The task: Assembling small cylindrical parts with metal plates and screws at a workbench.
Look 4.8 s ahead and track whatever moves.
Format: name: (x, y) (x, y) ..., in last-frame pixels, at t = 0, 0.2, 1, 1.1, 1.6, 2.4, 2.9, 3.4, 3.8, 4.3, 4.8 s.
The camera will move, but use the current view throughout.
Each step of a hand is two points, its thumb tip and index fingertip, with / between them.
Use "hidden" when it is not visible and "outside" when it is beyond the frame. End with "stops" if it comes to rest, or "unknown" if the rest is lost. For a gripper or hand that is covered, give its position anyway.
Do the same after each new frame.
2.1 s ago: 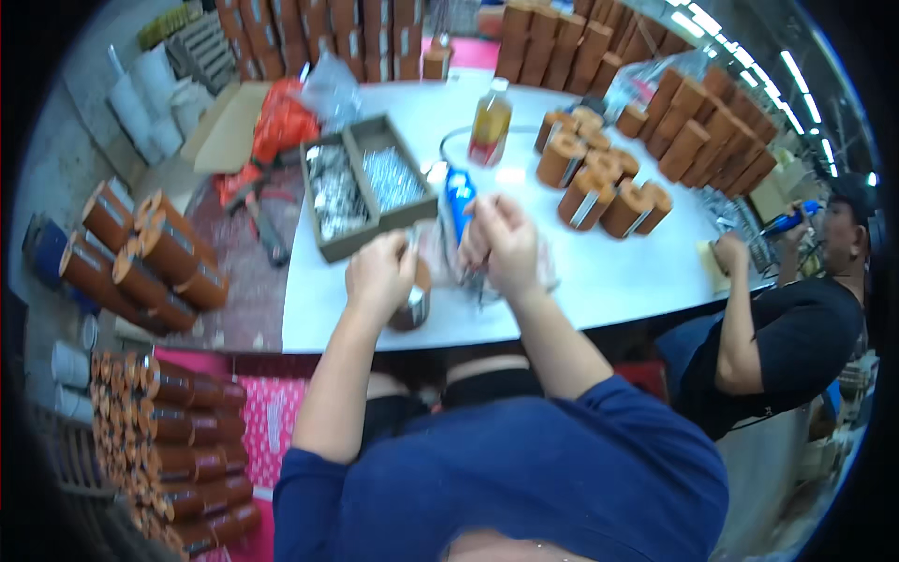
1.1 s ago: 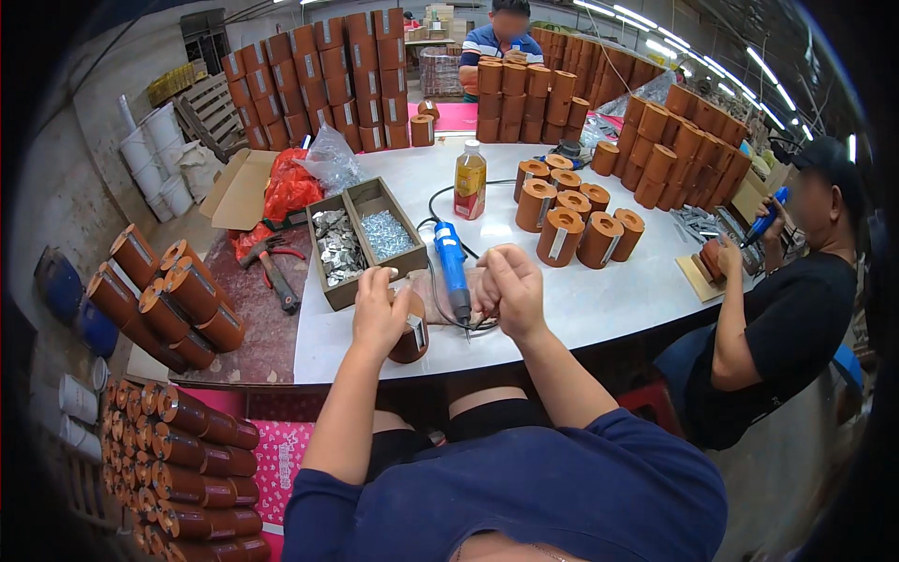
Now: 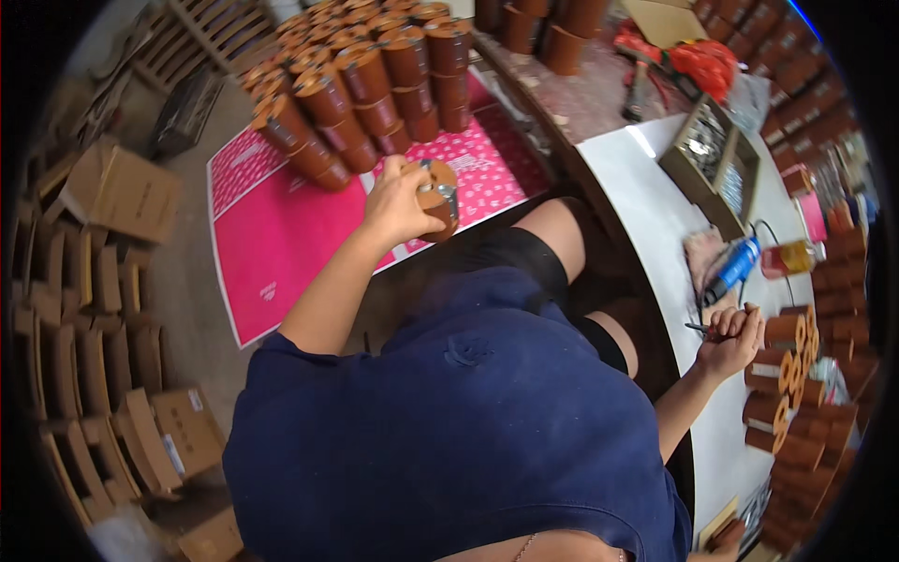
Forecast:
brown wooden cylinder with metal plates: (434, 200) (375, 229) (469, 137) stops
brown wooden cylinder with metal plates: outside outside outside outside outside outside (700, 189) (689, 225) stops
small hand screwdriver: (705, 330) (701, 310) (702, 347) (699, 349) (694, 315) (712, 341) (715, 320) (708, 324) (719, 302) (723, 232) (715, 229)
left hand: (437, 224)/(428, 184) (385, 243)/(364, 216) (475, 149)/(465, 129) (474, 148)/(461, 129) (518, 23)/outside outside (663, 215)/(703, 166) (660, 251)/(689, 213) (676, 242)/(685, 231) (684, 252)/(695, 220) (684, 248)/(692, 223)
right hand: (761, 312)/(749, 305) (755, 287)/(741, 282) (754, 329)/(742, 324) (750, 329)/(738, 324) (741, 299)/(728, 296) (752, 325)/(741, 319) (755, 304)/(744, 301) (745, 308)/(735, 302) (758, 279)/(745, 276) (778, 220)/(766, 213) (756, 202)/(744, 199)

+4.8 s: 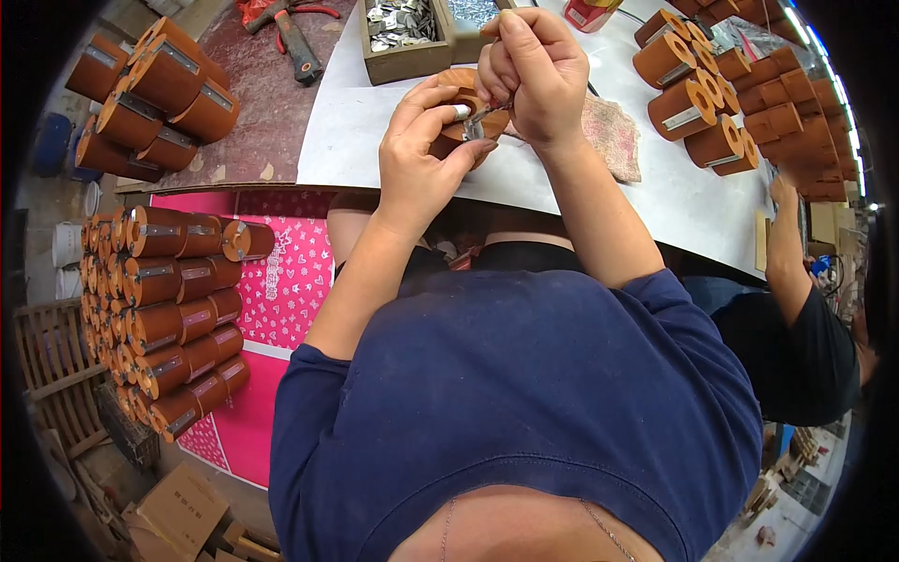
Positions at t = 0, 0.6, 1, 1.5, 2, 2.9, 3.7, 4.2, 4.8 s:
small hand screwdriver: (490, 110) (473, 116) (471, 101) (479, 110) (471, 116) (561, 114) (482, 126) (471, 127) (470, 126)
left hand: (484, 144)/(464, 115) (482, 135)/(465, 117) (472, 116)/(467, 103) (493, 144)/(450, 82) (491, 149)/(451, 89) (454, 148)/(447, 113) (478, 146)/(462, 128) (484, 142)/(468, 127) (488, 140)/(467, 127)
right hand: (507, 22)/(490, 36) (426, 38)/(415, 44) (446, 28)/(434, 25) (477, 27)/(473, 27) (476, 28)/(460, 36) (619, 38)/(590, 29) (515, 37)/(488, 35) (446, 47)/(435, 55) (448, 31)/(445, 38)

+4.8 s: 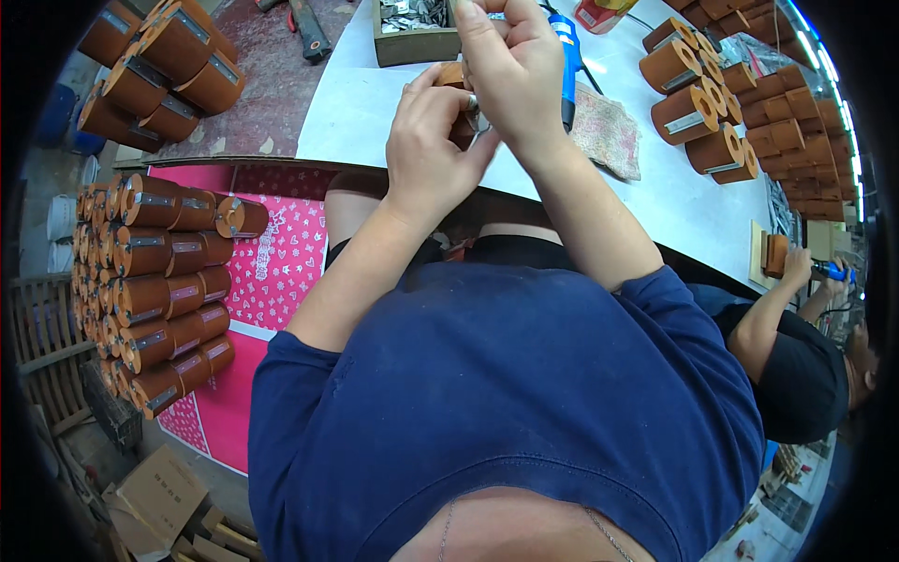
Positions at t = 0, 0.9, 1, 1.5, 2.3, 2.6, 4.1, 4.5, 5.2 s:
brown wooden cylinder with metal plates: (461, 105) (469, 111) (471, 114) (453, 127) (438, 89) stops
small hand screwdriver: (476, 107) (472, 110) (471, 110) (456, 113) (481, 83) (461, 87) stops
left hand: (491, 125)/(472, 110) (495, 139)/(473, 112) (492, 140)/(473, 111) (465, 145)/(460, 107) (470, 110)/(444, 87) (469, 114)/(446, 90) (471, 117)/(445, 88) (475, 108)/(457, 85) (480, 107)/(458, 94)
right hand: (462, 12)/(458, 20) (459, 37)/(449, 47) (460, 41)/(450, 53) (402, 57)/(395, 56) (524, 5)/(497, 8) (488, 2)/(468, 10) (462, 0)/(442, 22) (457, 10)/(438, 30) outside/(470, 2)

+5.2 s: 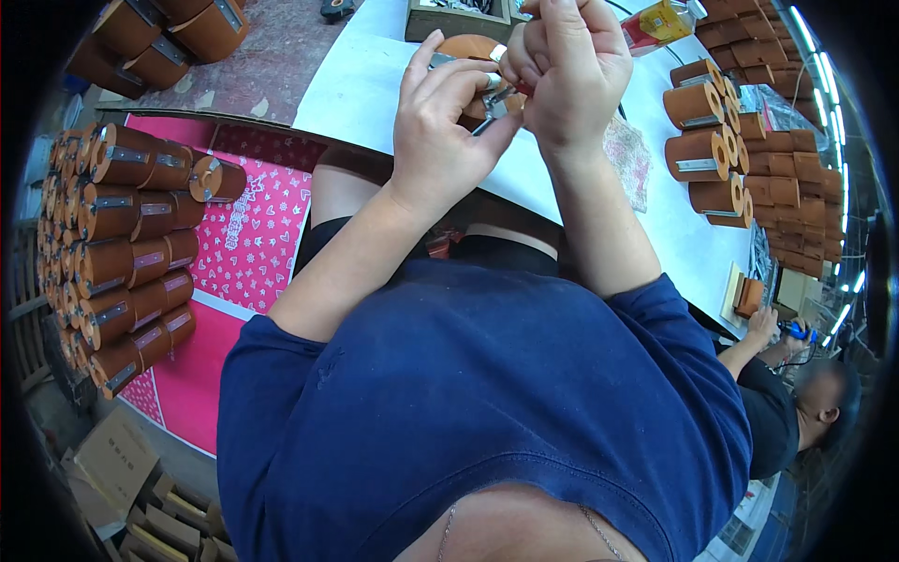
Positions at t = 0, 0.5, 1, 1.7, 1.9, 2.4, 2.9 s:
brown wooden cylinder with metal plates: (476, 87) (478, 84) (476, 83) (481, 82) (481, 80) (434, 102) (182, 173)
small hand screwdriver: (507, 93) (507, 90) (497, 92) (490, 90) (492, 84) (640, 102) (608, 154)
left hand: (517, 113)/(498, 94) (518, 121)/(491, 92) (516, 122)/(489, 94) (490, 125)/(487, 89) (486, 119)/(483, 88) (415, 122)/(416, 86) (192, 172)/(173, 162)
right hand: outside/(551, 3) outside/(562, 15) outside/(515, 23) (546, 5)/(515, 30) outside/(497, 22) (750, 69)/(708, 42) (683, 103)/(654, 103)

